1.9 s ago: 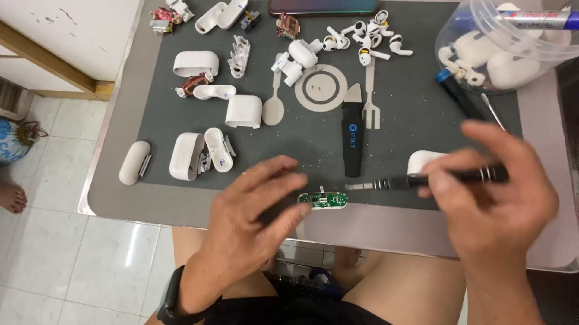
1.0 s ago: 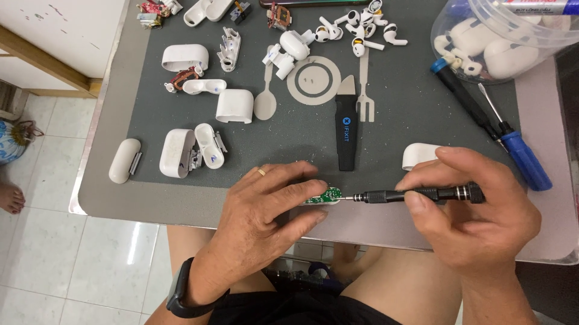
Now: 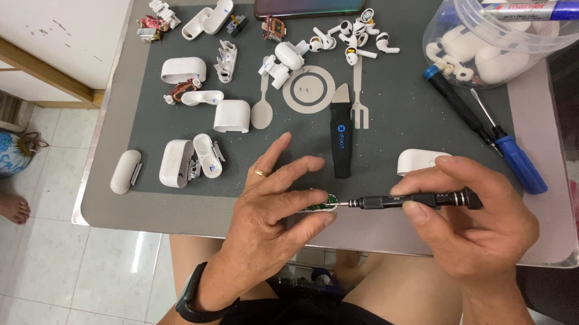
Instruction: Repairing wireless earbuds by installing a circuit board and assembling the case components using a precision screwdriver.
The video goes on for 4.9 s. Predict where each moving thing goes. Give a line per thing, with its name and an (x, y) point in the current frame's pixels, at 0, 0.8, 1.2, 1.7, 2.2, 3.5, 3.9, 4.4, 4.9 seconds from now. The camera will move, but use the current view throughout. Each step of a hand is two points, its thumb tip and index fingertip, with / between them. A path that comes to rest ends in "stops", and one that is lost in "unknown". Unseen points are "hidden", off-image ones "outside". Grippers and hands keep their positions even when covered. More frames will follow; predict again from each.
black precision screwdriver: (407, 201) (406, 204) (396, 232) (401, 228) (395, 221) (334, 218) (333, 214) (335, 214) (338, 214)
white case insert with green circuit board: (320, 203) (329, 203) (333, 204) (325, 205) (317, 207) stops
left hand: (333, 226)/(329, 206) (327, 216)/(332, 210) (329, 216)/(335, 212) (334, 219)/(336, 215) (317, 229)/(318, 197) (310, 222)/(317, 205) stops
right hand: (409, 209)/(444, 157) (408, 211)/(442, 163) (404, 244)/(407, 235) (382, 231)/(397, 187) (378, 232)/(382, 169) (348, 225)/(325, 184) (342, 220)/(316, 174) (339, 219)/(316, 179) (341, 222)/(315, 172)

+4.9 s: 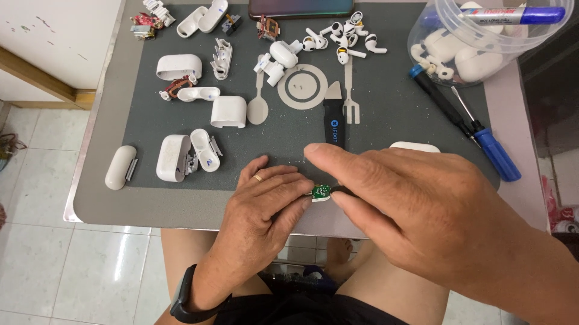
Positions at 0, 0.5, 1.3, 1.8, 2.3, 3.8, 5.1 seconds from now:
black precision screwdriver: (342, 190) (353, 188) (370, 186) (397, 162) (398, 156) (416, 183) (417, 184)
white case insert with green circuit board: (318, 193) (318, 193) (326, 192) (306, 195) stops
left hand: (310, 207)/(316, 190) (311, 206)/(317, 189) (324, 201)/(326, 190) (313, 186)/(307, 156) (284, 165)/(290, 157) (295, 160)/(296, 163) (291, 68)/(287, 80)
right hand: (344, 199)/(322, 149) (340, 201)/(320, 155) (354, 196)/(346, 140) (383, 166)/(414, 106) (403, 153)/(437, 105) (430, 179)/(464, 139) (432, 181)/(461, 142)

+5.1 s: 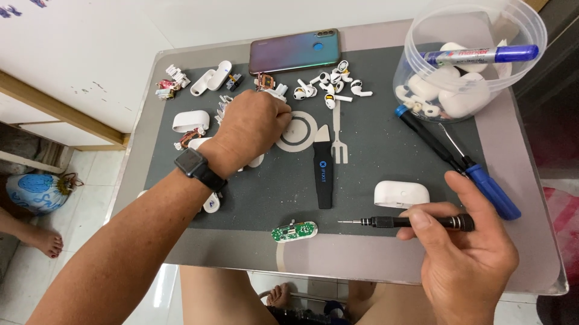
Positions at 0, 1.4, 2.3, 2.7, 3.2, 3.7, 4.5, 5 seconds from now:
black precision screwdriver: (405, 222) (336, 172) (315, 184) (310, 189) (317, 182) (316, 184) (313, 196) (312, 199)
left hand: (282, 115)/(281, 125) (239, 172)/(244, 166) (239, 186)/(243, 162) (248, 188)/(254, 167) (246, 171)/(254, 162) (246, 177)/(257, 152) (247, 181)/(252, 142) (239, 178)/(250, 136)
right hand: (420, 219)/(447, 178) (348, 164)/(370, 116) (323, 180)/(347, 128) (315, 190)/(334, 138) (327, 182)/(350, 141) (323, 182)/(348, 142) (318, 195)/(343, 152) (320, 198)/(345, 156)

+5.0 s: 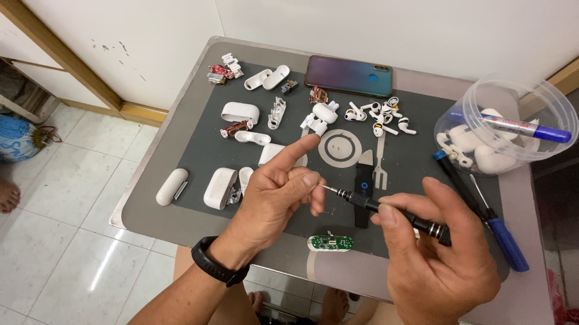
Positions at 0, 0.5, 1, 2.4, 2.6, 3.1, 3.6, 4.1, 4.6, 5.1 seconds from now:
black precision screwdriver: (385, 210) (380, 209) (393, 200) (400, 245) (396, 246) (367, 247) (389, 250) (383, 251) (374, 239) (359, 238)
left hand: (312, 175)/(319, 138) (316, 180)/(325, 144) (307, 170)/(325, 146) (328, 252)/(334, 226) (324, 254)/(326, 218) (322, 260)/(331, 221) (325, 249)/(332, 226) (326, 251)/(332, 232) stops
right hand: (388, 212)/(433, 181) (381, 212)/(409, 182) (396, 203)/(434, 166) (387, 254)/(397, 207) (385, 256)/(393, 208) (356, 252)/(362, 215) (384, 267)/(384, 215) (377, 259)/(379, 222) (356, 246)/(361, 206) (360, 237)/(343, 209)

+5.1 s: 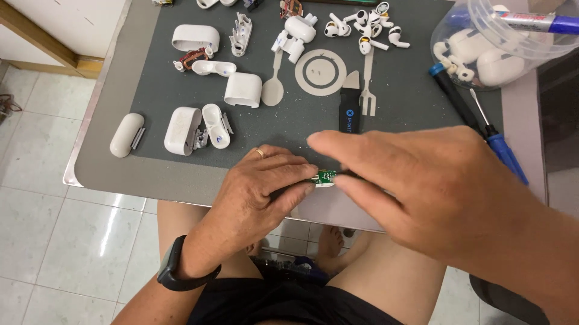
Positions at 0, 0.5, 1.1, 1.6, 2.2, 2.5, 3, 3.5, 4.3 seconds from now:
black precision screwdriver: (346, 173) (350, 174) (355, 176) (363, 172) (364, 179) (382, 168) (429, 166) (387, 259) (384, 263)
white case insert with green circuit board: (321, 178) (321, 178) (317, 181) (321, 182) (317, 183) (312, 186) (316, 177) (325, 181) (334, 186)
left hand: (310, 195)/(317, 175) (308, 195)/(317, 175) (309, 195)/(316, 176) (308, 196)/(316, 176) (298, 196)/(308, 180) (293, 204)/(304, 185) (302, 196)/(304, 174) (305, 195)/(313, 187) (304, 189)/(320, 176)
right hand: (347, 174)/(323, 141) (351, 177)/(312, 142) (337, 180)/(328, 124) (335, 166)/(347, 129) (353, 192)/(359, 177) (374, 189)/(363, 131) (445, 182)/(457, 158) (354, 203)/(343, 177) (358, 199)/(339, 186)

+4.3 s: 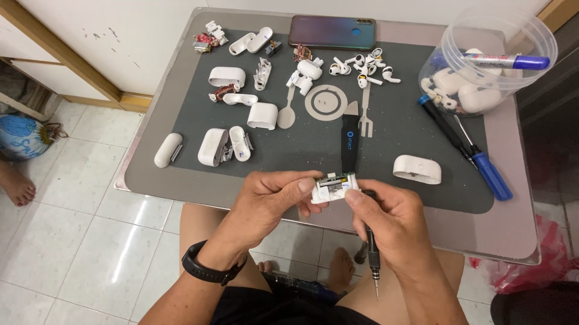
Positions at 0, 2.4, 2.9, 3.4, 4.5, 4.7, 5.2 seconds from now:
black precision screwdriver: (373, 246) (421, 155) stops
white case insert with green circuit board: (334, 187) (317, 186) (317, 186) (317, 186) (343, 156) (343, 149) (354, 149)
white case lid with hinge and blue mark: (241, 143) (241, 143) (241, 143) (241, 143) (293, 170) (300, 164) (305, 148)
left hand: (308, 186)/(322, 178) (307, 171)/(305, 167) (302, 177)/(300, 172) (246, 174)/(231, 129) (297, 196)/(299, 153) (306, 180)/(311, 151) (305, 156)/(300, 137)

